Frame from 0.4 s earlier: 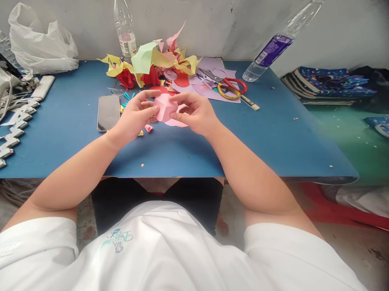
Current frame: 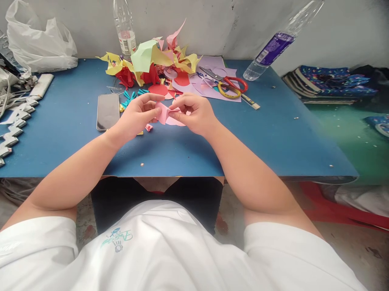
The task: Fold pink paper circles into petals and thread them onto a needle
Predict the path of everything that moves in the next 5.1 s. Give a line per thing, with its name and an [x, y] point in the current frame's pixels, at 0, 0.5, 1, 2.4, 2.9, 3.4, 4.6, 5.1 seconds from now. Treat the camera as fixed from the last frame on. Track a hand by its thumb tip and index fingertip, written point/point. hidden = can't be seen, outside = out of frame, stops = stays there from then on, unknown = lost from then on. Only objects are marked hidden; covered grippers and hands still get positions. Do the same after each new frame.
pink paper circle petal: [165, 112] [167, 118] [166, 118] [166, 115] [168, 113] [169, 114] [167, 107] [164, 104]
left hand: [166, 112]/[163, 102] [166, 119]/[165, 115] [170, 114]/[162, 118] [168, 117]/[163, 116] [173, 112]/[161, 116] [175, 112]/[161, 119] unknown
right hand: [162, 116]/[169, 113] [159, 123]/[167, 121] [159, 119]/[176, 116] [159, 120]/[161, 120] [160, 118]/[165, 104] unknown

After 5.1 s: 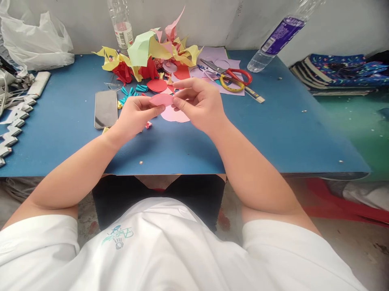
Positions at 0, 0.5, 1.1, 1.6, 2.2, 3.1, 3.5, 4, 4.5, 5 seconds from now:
pink paper circle petal: [162, 100] [168, 108] [166, 103] [165, 99] [166, 103] [166, 109] [166, 109] [163, 109] [163, 100] [165, 104]
left hand: [167, 108]/[160, 111] [176, 122]/[167, 120] [180, 111]/[166, 120] [174, 108]/[164, 98] [172, 104]/[160, 107] [173, 110]/[163, 99] [170, 113]/[166, 102] [169, 118]/[165, 104] [168, 105]/[159, 100] [167, 107]/[164, 106]
right hand: [166, 101]/[172, 92] [153, 121]/[178, 112] [164, 106]/[168, 110] [162, 108]/[169, 107] [160, 108]/[171, 105] [159, 114]/[170, 99] [163, 109]/[169, 111] [160, 107]/[168, 113] [162, 108]/[174, 99] [161, 112]/[168, 103]

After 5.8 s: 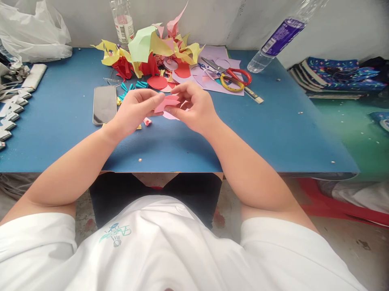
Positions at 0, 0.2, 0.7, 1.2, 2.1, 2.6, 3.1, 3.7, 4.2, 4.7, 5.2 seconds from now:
left hand: [173, 97]/[161, 106] [174, 103]/[162, 106] [175, 107]/[161, 113] [174, 107]/[159, 107] [171, 102]/[164, 94] [168, 109]/[159, 98] [171, 104]/[160, 97] [167, 107]/[157, 109] [169, 91]/[159, 106] [175, 104]/[161, 113] [170, 102]/[157, 108]
right hand: [160, 112]/[169, 99] [158, 108]/[170, 112] [157, 115]/[174, 118] [159, 107]/[171, 110] [166, 97]/[172, 107] [159, 108]/[171, 97] [160, 108]/[168, 103] [161, 112]/[169, 104] [163, 108]/[164, 105] [162, 106]/[167, 100] [162, 115]/[163, 111]

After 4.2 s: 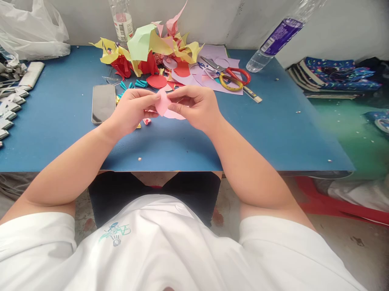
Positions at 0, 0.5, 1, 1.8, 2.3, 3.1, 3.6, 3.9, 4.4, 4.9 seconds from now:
pink paper circle petal: [162, 103] [166, 107] [161, 101] [158, 97] [140, 72] [154, 91] [161, 102] [164, 103] [160, 102] [160, 102]
long thin needle: hidden hidden hidden hidden hidden [204, 104] [179, 94] [179, 96] [180, 95] [181, 94]
left hand: [168, 90]/[158, 105] [175, 103]/[161, 112] [169, 101]/[157, 107] [165, 103]/[154, 103] [148, 73]/[141, 80] [162, 97]/[152, 98] [171, 107]/[162, 106] [173, 111]/[164, 108] [170, 112]/[160, 105] [174, 112]/[160, 105]
right hand: [163, 107]/[164, 104] [162, 104]/[166, 99] [161, 114]/[163, 110] [177, 83]/[186, 84] [183, 93]/[201, 99] [195, 99]/[203, 95] [174, 95]/[183, 88] [170, 101]/[181, 96] [170, 103]/[178, 97] [170, 104]/[178, 99]

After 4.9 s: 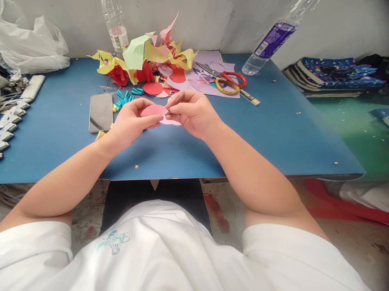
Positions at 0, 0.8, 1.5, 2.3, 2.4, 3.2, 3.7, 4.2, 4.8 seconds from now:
long thin needle: [175, 102] [174, 105] [170, 106] [164, 111] [164, 110] [163, 108] hidden hidden [158, 121]
left hand: [169, 119]/[156, 113] [164, 119]/[155, 114] [163, 119]/[155, 114] [164, 119]/[153, 121] [164, 119]/[149, 122] [165, 120]/[149, 122] [165, 117]/[150, 122] [164, 120]/[152, 122] [164, 122]/[160, 123]
right hand: [164, 112]/[172, 107] [164, 113]/[173, 108] [161, 116]/[166, 111] [156, 112]/[166, 116] [155, 112]/[166, 116] [155, 118]/[160, 115] [153, 114]/[159, 116] [154, 113]/[161, 117] [152, 119]/[160, 118]

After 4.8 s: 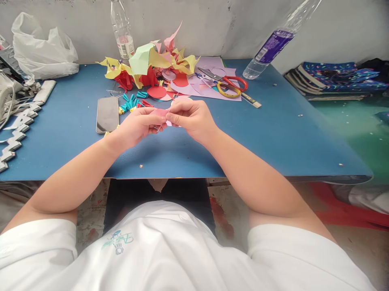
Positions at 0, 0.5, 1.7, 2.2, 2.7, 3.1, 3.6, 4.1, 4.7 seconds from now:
long thin needle: [163, 121] hidden [166, 118] [167, 118] hidden hidden hidden hidden [173, 105]

